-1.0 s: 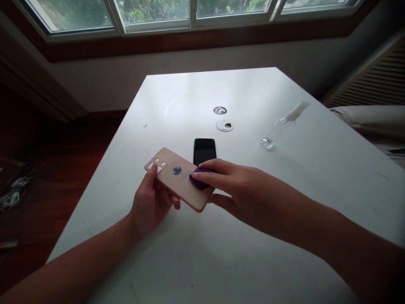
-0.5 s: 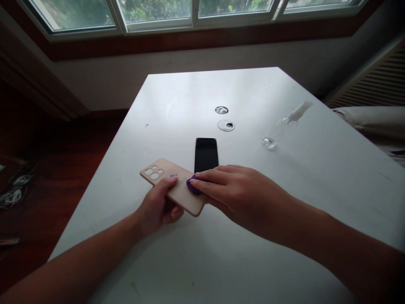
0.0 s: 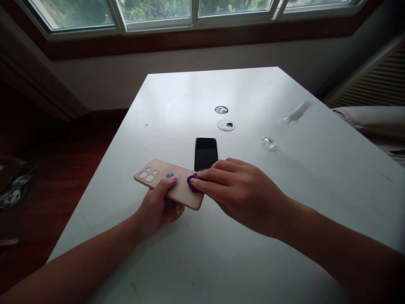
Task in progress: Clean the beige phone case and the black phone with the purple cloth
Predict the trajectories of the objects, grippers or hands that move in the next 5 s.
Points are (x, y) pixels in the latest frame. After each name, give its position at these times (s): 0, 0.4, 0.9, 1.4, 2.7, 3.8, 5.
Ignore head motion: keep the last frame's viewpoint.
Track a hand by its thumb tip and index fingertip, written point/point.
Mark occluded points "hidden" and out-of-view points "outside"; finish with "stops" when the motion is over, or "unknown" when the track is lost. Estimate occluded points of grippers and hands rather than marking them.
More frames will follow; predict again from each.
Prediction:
beige phone case: (171, 183) (169, 183) (164, 177) (163, 181) (162, 178) (166, 176) (164, 175)
purple cloth: (194, 182) (191, 181) (187, 190) (195, 175) (177, 195) (193, 185) (200, 175)
left hand: (177, 176)/(183, 193) (179, 179)/(177, 207) (177, 173)/(178, 199) (179, 178)/(182, 200) (167, 174)/(191, 202) (170, 169)/(196, 196) (173, 167)/(193, 190)
right hand: (206, 187)/(191, 183) (203, 189)/(189, 183) (203, 203)/(184, 196) (203, 180)/(192, 175) (188, 201)/(177, 196) (198, 190)/(196, 190) (201, 187)/(199, 187)

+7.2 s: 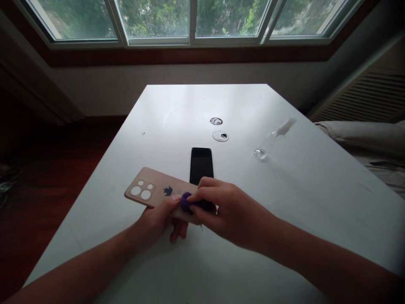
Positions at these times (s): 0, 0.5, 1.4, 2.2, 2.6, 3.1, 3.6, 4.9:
beige phone case: (166, 193) (163, 192) (166, 192) (165, 192) (165, 205) (182, 228) (173, 220) (181, 208)
purple cloth: (188, 202) (196, 187) (186, 198) (186, 190) (191, 191) (190, 190) (186, 180) (186, 177)
left hand: (179, 194)/(190, 216) (177, 191)/(189, 212) (167, 189)/(196, 213) (175, 198)/(196, 210) (169, 187)/(187, 197) (187, 239)/(202, 201) (183, 229)/(190, 189) (191, 218)/(186, 183)
right hand: (195, 205)/(189, 203) (198, 197)/(192, 195) (193, 206)/(183, 201) (192, 204)/(185, 190) (204, 201)/(190, 193) (201, 200)/(192, 191) (200, 184)/(187, 173) (200, 184)/(188, 178)

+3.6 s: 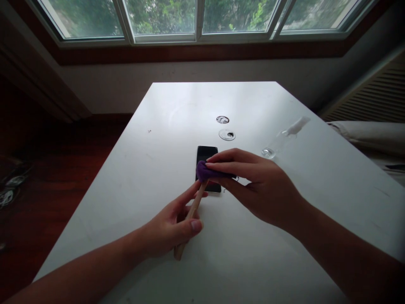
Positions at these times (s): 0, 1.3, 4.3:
beige phone case: (192, 212) (196, 201) (188, 195)
purple cloth: (205, 171) (205, 169) (207, 160)
left hand: (203, 220)/(205, 182) (209, 211)/(200, 177) (197, 198)/(189, 167)
right hand: (219, 176)/(207, 165) (219, 176)/(206, 170) (212, 167)/(208, 158)

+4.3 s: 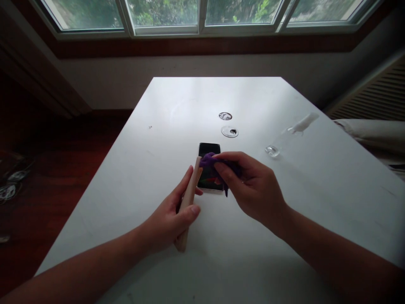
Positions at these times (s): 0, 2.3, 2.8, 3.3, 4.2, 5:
beige phone case: (189, 200) hidden (200, 216) (203, 219) (210, 224) (215, 238)
purple cloth: (211, 162) (203, 182) (210, 173) (214, 173) (260, 162) (259, 159)
right hand: (217, 171)/(212, 160) (215, 198)/(199, 191) (218, 187)/(207, 179) (224, 189)/(210, 179) (271, 153)/(265, 151) (278, 146)/(263, 146)

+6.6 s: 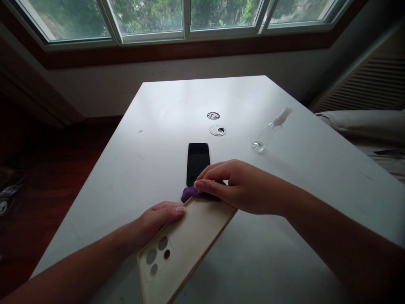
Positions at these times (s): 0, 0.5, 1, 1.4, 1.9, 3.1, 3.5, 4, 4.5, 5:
beige phone case: (185, 245) (182, 252) (173, 215) (167, 191) (167, 192) (173, 205) (172, 202) (175, 210) (170, 214) (171, 217)
purple cloth: (194, 193) (207, 204) (206, 199) (205, 196) (201, 206) (195, 209) (195, 207) (189, 198) (191, 169) (195, 173)
left hand: (184, 207)/(192, 224) (185, 216)/(185, 237) unknown
right hand: (196, 186)/(200, 197) (203, 203)/(202, 211) unknown

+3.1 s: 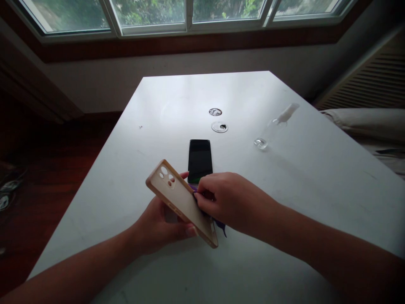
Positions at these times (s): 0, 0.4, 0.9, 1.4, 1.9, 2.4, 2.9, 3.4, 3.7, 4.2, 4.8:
beige phone case: (182, 203) (181, 200) (186, 208) (180, 212) (181, 215) (187, 222) (186, 217) (185, 218) (184, 216) (185, 220) (185, 222)
purple cloth: (206, 207) (205, 205) (200, 196) (205, 165) (207, 170) (199, 192) (199, 210) (196, 191) (192, 190) (190, 188) (181, 171)
left hand: (194, 227)/(184, 174) (192, 219)/(183, 175) (192, 226)/(190, 183) (184, 232)/(185, 185) (183, 236)/(185, 183) (185, 241)/(197, 202) (188, 234)/(193, 196) (187, 233)/(192, 189) (186, 233)/(191, 186) (188, 243)/(194, 190) (187, 245)/(194, 197)
right hand: (200, 194)/(209, 203) (204, 198)/(210, 205) (199, 186)/(202, 192) (215, 151)/(214, 149) (209, 151)/(210, 155) (193, 177)/(193, 182) (191, 200)/(189, 199) (194, 180)/(191, 183) (194, 179)/(193, 185) (184, 187)/(187, 180) (181, 183)/(182, 171)

